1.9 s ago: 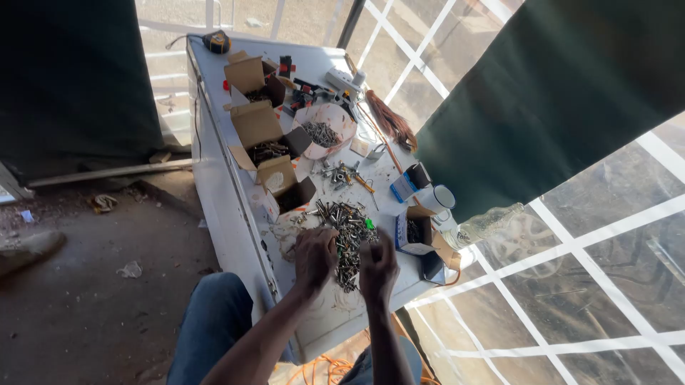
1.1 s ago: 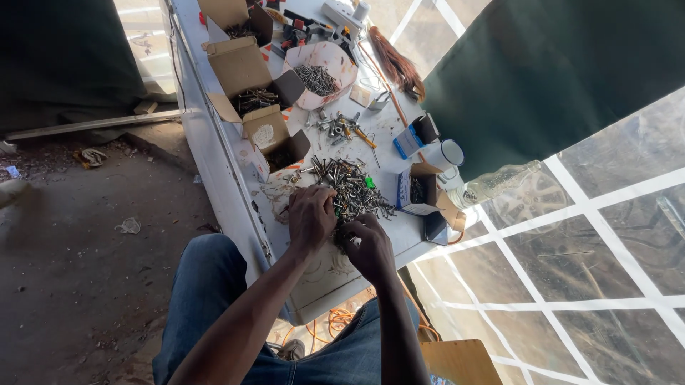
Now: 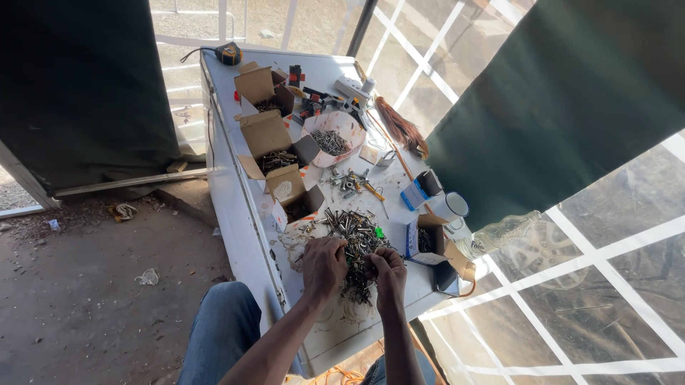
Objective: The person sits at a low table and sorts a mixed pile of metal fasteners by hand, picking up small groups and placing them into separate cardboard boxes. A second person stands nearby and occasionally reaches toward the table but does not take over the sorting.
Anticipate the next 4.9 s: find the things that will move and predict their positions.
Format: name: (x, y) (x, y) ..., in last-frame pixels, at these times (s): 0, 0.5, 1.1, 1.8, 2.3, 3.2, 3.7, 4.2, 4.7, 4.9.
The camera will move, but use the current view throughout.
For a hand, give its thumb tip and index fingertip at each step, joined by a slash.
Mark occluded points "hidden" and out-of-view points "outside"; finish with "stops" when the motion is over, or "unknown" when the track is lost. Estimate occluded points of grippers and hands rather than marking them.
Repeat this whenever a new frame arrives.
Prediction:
right hand: (373, 256)/(375, 256) (324, 219)/(338, 222) (355, 209)/(353, 210) (329, 228)/(336, 220) (448, 54)/outside (354, 200)/(339, 202) (305, 219)/(299, 215) (297, 142)/(293, 133) (337, 226)/(348, 225) (338, 228)/(348, 226)

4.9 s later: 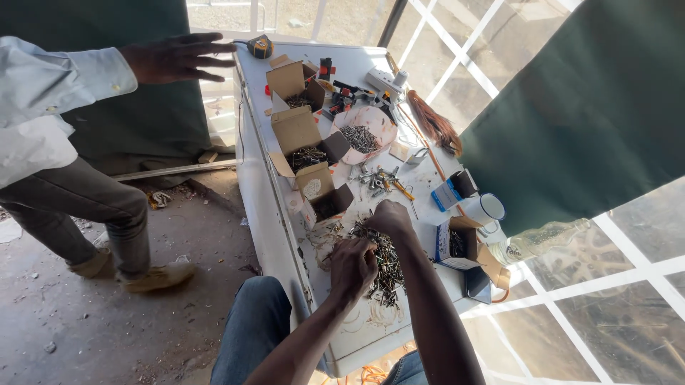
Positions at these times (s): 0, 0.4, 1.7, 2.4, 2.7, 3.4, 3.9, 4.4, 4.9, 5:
left hand: (370, 250)/(376, 249) (370, 250)/(375, 250) (370, 253)/(374, 247) (374, 249)/(376, 237) (379, 247)/(377, 241) (345, 233)/(349, 238) stops
right hand: (363, 226)/(374, 224) (363, 224)/(377, 226) (395, 212)/(391, 212) (378, 229)/(376, 234) (382, 228)/(381, 233) (358, 223)/(362, 224) (387, 210)/(383, 212) (353, 237)/(356, 234) (385, 225)/(384, 226) (386, 226)/(383, 225)

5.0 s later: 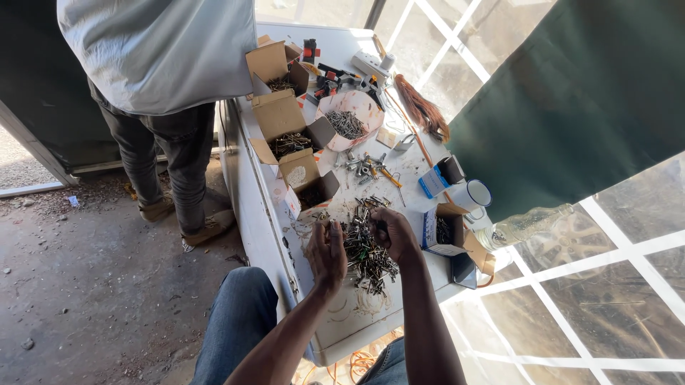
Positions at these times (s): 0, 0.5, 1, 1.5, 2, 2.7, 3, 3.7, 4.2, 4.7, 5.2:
right hand: (374, 216)/(371, 215) (359, 228)/(361, 226) (374, 219)/(369, 217) (358, 222)/(364, 226) (359, 231)/(360, 232) (398, 221)/(402, 226) (398, 207)/(399, 211) (365, 212)/(368, 211) (394, 206)/(393, 211) (393, 208)/(387, 209) (399, 206)/(410, 207)

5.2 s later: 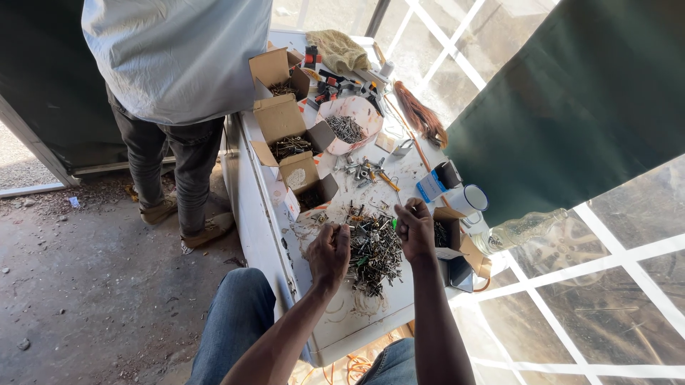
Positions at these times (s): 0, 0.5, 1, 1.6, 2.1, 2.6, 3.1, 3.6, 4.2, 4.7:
left hand: (344, 226)/(343, 236) (342, 226)/(343, 237) (342, 225)/(344, 236) (344, 225)/(343, 236) (344, 225)/(344, 237) (342, 225)/(343, 234) (354, 228)/(348, 226) (390, 275)/(392, 250) (361, 216)/(364, 205) (380, 266)/(371, 220)
right hand: (396, 207)/(407, 208) (374, 218)/(378, 219) (365, 204)/(371, 211) (380, 193)/(385, 198) (373, 205)/(372, 209) (417, 230)/(414, 241) (436, 250)/(415, 266) (446, 252)/(423, 266) (443, 252)/(422, 267) (439, 250)/(422, 267)

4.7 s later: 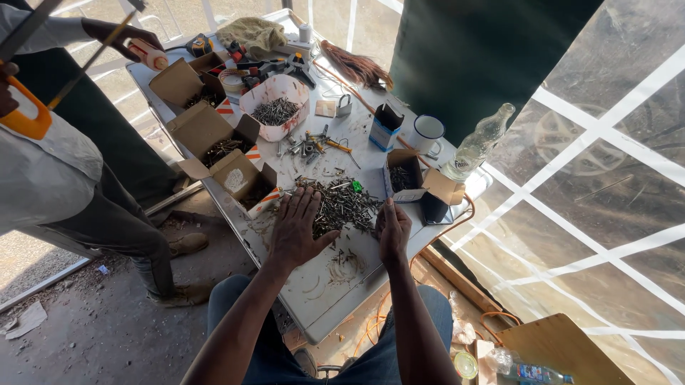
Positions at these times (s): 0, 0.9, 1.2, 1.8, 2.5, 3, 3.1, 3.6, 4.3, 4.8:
left hand: (341, 233)/(320, 193) (338, 232)/(302, 187) (335, 230)/(303, 188) (322, 224)/(303, 187) (316, 222)/(301, 188) (314, 215)/(300, 191) (313, 213)/(302, 190) (309, 214)/(301, 198) stops
right hand: (391, 196)/(381, 218) (385, 196)/(379, 218) (384, 197)/(378, 218) (383, 197)/(377, 219) (382, 199)/(376, 220) (374, 207)/(369, 229) (373, 202)/(366, 225) (375, 201)/(368, 224) (332, 187)/(336, 185) (326, 185)/(334, 185)

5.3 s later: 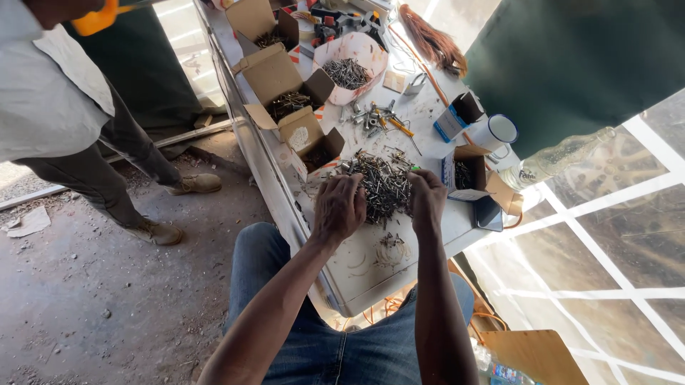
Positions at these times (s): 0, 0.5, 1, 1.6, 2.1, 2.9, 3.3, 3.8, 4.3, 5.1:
pile of mixed metal fasteners: (380, 186) (382, 186) (365, 184) (369, 184) (380, 186) (374, 187) stops
handful of dark screws: hidden hidden (446, 224) (452, 226) (454, 229) (400, 278) (371, 284) (338, 291) (325, 297) (330, 308)
left hand: (361, 188)/(362, 176) (387, 222)/(379, 194) (411, 212)/(418, 196) (404, 196)/(408, 191) (398, 189)/(397, 187) (346, 265)/(364, 264) (351, 269)/(372, 269) (329, 265)/(354, 262) (319, 270)/(338, 275) (325, 281)/(340, 289)
right hand: (410, 174)/(407, 176) (447, 195)/(431, 216) (476, 208)/(444, 221) (490, 214)/(456, 221) (492, 218)/(458, 220) (420, 250)/(408, 268) (349, 295)/(345, 293) (363, 221)/(368, 212) (379, 199)/(377, 190) (390, 183)/(386, 179)

